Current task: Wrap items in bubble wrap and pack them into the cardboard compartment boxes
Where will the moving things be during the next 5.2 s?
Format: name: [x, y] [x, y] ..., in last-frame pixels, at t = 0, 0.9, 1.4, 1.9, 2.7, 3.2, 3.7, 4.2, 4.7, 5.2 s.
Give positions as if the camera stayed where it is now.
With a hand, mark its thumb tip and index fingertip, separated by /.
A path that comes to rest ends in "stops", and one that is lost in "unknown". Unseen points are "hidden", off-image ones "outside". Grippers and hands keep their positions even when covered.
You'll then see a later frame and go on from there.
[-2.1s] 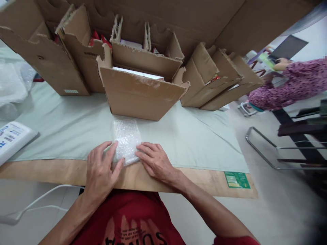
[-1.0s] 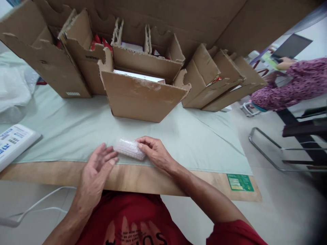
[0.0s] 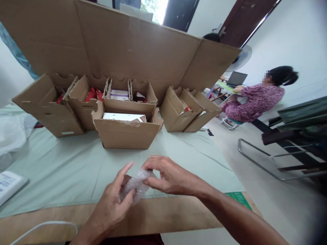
bubble wrap sheet: [137, 185] [150, 119] hidden hidden [159, 149] [163, 146] [168, 162] [170, 169] hidden hidden
cardboard box with white carton: [127, 127] [127, 127] [127, 127] [127, 127] [130, 147] [131, 147] [140, 159] [150, 160] [181, 134] [174, 130]
left hand: [132, 187]/[128, 162] [122, 192]/[127, 183] [118, 172]/[119, 165] [106, 153]/[95, 142] [100, 162]/[91, 146] [102, 153]/[96, 142] [108, 172]/[98, 156] [113, 164]/[107, 155] [141, 177]/[140, 166] [138, 186]/[141, 177]
right hand: [148, 177]/[144, 178] [153, 119]/[151, 122] [154, 123]/[151, 123] [152, 121]/[151, 122] [159, 159]/[157, 141] [166, 152]/[161, 139] [171, 180]/[171, 159] [170, 196]/[180, 147] [177, 156]/[208, 145] [171, 148]/[200, 141]

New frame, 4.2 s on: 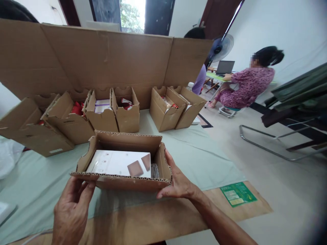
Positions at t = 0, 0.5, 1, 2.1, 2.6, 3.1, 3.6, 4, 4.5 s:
cardboard box with white carton: [124, 165] [162, 133] [158, 130] [150, 111] [148, 105] stops
cardboard box with dark red pouch: [126, 110] [126, 110] [126, 110] [126, 110] [126, 110] [126, 110] [124, 111] [122, 114] [155, 165]
left hand: [94, 175]/[90, 166] [129, 183]/[130, 171] [127, 193]/[132, 183] [128, 196]/[133, 187] [128, 198]/[133, 188] [128, 198]/[134, 188] [129, 195]/[134, 187] [126, 194]/[132, 187] [118, 189]/[109, 174]
right hand: [157, 198]/[163, 146] [163, 155]/[192, 139] [156, 148]/[184, 136] [145, 137]/[147, 124] [161, 130]/[163, 123] [150, 130]/[148, 122] [127, 112]/[123, 107] [127, 114]/[125, 113] [209, 175]/[204, 170]

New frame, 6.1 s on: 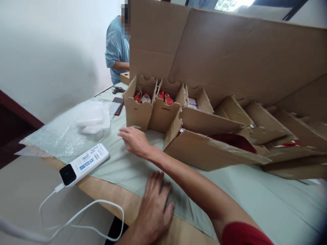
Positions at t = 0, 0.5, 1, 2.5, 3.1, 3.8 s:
bubble wrap sheet: hidden [99, 112] [184, 194] [196, 200] [215, 215] [193, 217]
left hand: [168, 204]/[171, 186] [166, 201]/[173, 185] [172, 195]/[172, 178] [178, 191]/[177, 167] [189, 216]/[201, 198] [158, 235]/[167, 229]
right hand: [124, 139]/[118, 139] [119, 134]/[111, 125] [220, 229]/[204, 207] [227, 208]/[225, 214] outside outside

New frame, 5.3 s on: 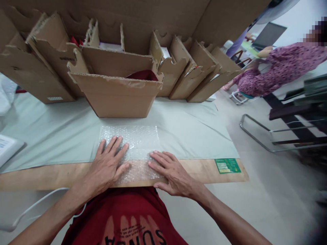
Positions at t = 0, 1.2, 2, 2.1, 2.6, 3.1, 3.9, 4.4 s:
bubble wrap sheet: [130, 152] [134, 142] [132, 141] [132, 140] [124, 155] [117, 143] [115, 142] [117, 153]
left hand: [127, 161]/[128, 146] [110, 142]/[103, 130] [104, 140]/[101, 123] [103, 134]/[102, 117] [117, 185]/[129, 169] [111, 155]/[108, 142] [108, 145]/[104, 136] [113, 150]/[108, 138]
right hand: [156, 183]/[150, 163] [158, 137]/[161, 126] [154, 139]/[157, 124] [152, 144]/[155, 126] [142, 169]/[138, 168] [132, 160]/[123, 152] [125, 149]/[119, 147] [124, 152]/[123, 142]

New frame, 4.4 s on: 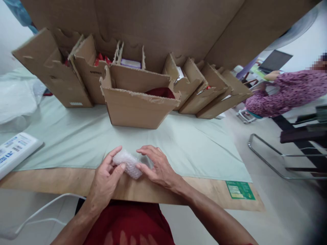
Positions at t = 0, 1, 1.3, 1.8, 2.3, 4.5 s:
cardboard box with dark red pouch: [139, 100] [139, 100] [141, 99] [139, 97] [138, 93] [167, 127]
bubble wrap sheet: [128, 163] [193, 72] [153, 67] [135, 104] [142, 99] [175, 122]
left hand: [125, 160]/[120, 146] [123, 99]/[129, 85] [119, 112]/[127, 109] [117, 114]/[127, 109] [120, 106]/[119, 87] [152, 181]/[145, 154]
right hand: [136, 164]/[135, 153] [204, 76]/[215, 61] [166, 67]/[165, 62] [141, 100]/[138, 103] [148, 88]/[141, 93] unknown

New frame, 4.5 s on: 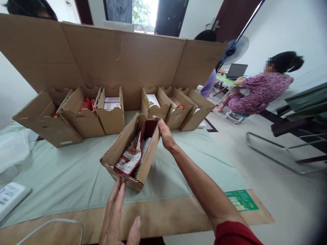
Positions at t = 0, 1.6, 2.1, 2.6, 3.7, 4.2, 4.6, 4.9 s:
cardboard box with dark red pouch: [133, 154] [148, 136] [137, 119] [137, 112] [122, 107] stops
bubble wrap sheet: [146, 146] [149, 129] [142, 112] [141, 105] hidden hidden hidden hidden
cardboard box with purple-white packs: [111, 110] [111, 110] [111, 110] [111, 110] [106, 134] [142, 169] [129, 137] [130, 128]
left hand: [133, 209]/[120, 181] [138, 156]/[129, 141] [131, 134]/[127, 132] [133, 126]/[126, 123] [91, 180]/[83, 168] [107, 191]/[105, 179] [107, 154]/[106, 143] [108, 146]/[99, 133]

